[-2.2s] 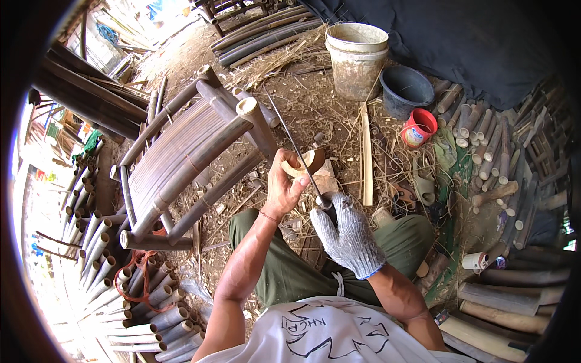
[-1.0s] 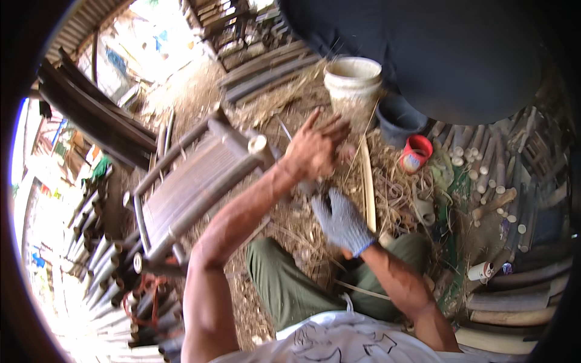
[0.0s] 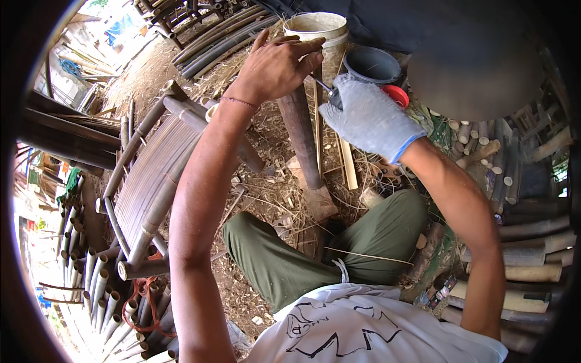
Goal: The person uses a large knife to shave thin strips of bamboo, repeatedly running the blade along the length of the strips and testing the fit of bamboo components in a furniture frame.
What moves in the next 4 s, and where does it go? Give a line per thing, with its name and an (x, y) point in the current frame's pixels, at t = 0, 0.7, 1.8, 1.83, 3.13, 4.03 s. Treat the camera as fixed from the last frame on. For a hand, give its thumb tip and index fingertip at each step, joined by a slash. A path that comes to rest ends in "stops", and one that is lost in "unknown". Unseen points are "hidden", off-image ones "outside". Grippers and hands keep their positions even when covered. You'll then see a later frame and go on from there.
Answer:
large knife: (320, 83) (335, 192) (268, 180) (265, 180) (284, 150) (314, 182)
long dark bamboo slat: (296, 118) (286, 130) (251, 172) (250, 173) (264, 158) (260, 139)
wide split bamboo strip: hidden (370, 109) (392, 147) stops
left hand: (321, 58)/(316, 45) (312, 79)/(295, 53) (254, 180)/(239, 166) (255, 182)/(240, 167) (274, 105)/(261, 113) (258, 75)/(247, 78)
right hand: (322, 104)/(339, 107) (350, 203)/(355, 202) (296, 230)/(300, 209) (294, 231)/(298, 210) (292, 177)/(305, 171) (326, 200)/(335, 196)

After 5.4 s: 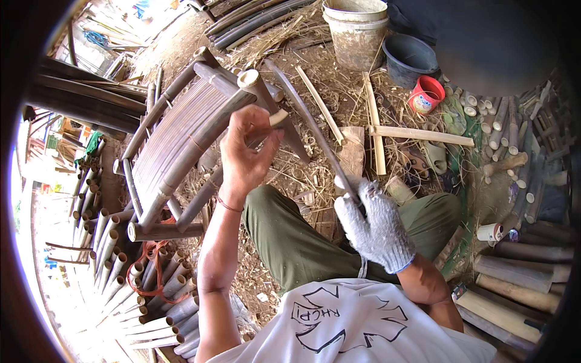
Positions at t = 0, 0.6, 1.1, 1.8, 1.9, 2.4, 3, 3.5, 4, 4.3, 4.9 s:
large knife: (323, 143) (307, 156) (318, 147) (337, 124) (357, 115) (367, 147) (387, 148) (367, 174) (368, 177) (365, 166) (362, 165)
long dark bamboo slat: (281, 123) (286, 139) (300, 137) (293, 69) (308, 62) (328, 74) (321, 87) (321, 123) (325, 122) (325, 124) (335, 117)
thin split bamboo strip: hidden hidden hidden (302, 55) (316, 52) (336, 72) (397, 109) stops
left hand: (279, 131)/(268, 111) (287, 147)/(285, 131) (356, 76)/(338, 71) (310, 45)/(288, 37) (314, 34)/(301, 32) (345, 54)/(340, 58) (306, 61)/(318, 76) (282, 103)/(294, 123) (293, 97)/(300, 123) (299, 90)/(300, 120) (318, 74)/(313, 111)
right hand: (341, 201)/(344, 183) (328, 205)/(335, 192) (332, 177)/(342, 182) (346, 145)/(362, 156) (361, 135)/(381, 146) (372, 162)/(380, 165) (387, 172)/(384, 177) (376, 190)/(379, 195) (373, 185)/(378, 192) (370, 184)/(372, 186) (371, 181)/(371, 182)

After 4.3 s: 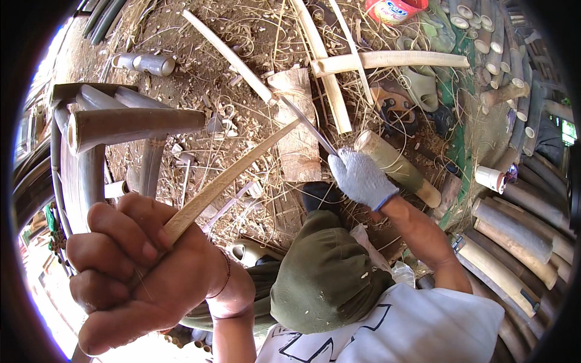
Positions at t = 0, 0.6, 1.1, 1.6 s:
large knife: (316, 133) (311, 135) (312, 127) (333, 128)
long dark bamboo slat: (180, 222) (186, 200) (183, 211) (173, 101)
right hand: (329, 163)/(334, 162) (330, 160)/(331, 157) (329, 157)/(330, 158) (341, 161)/(346, 148)

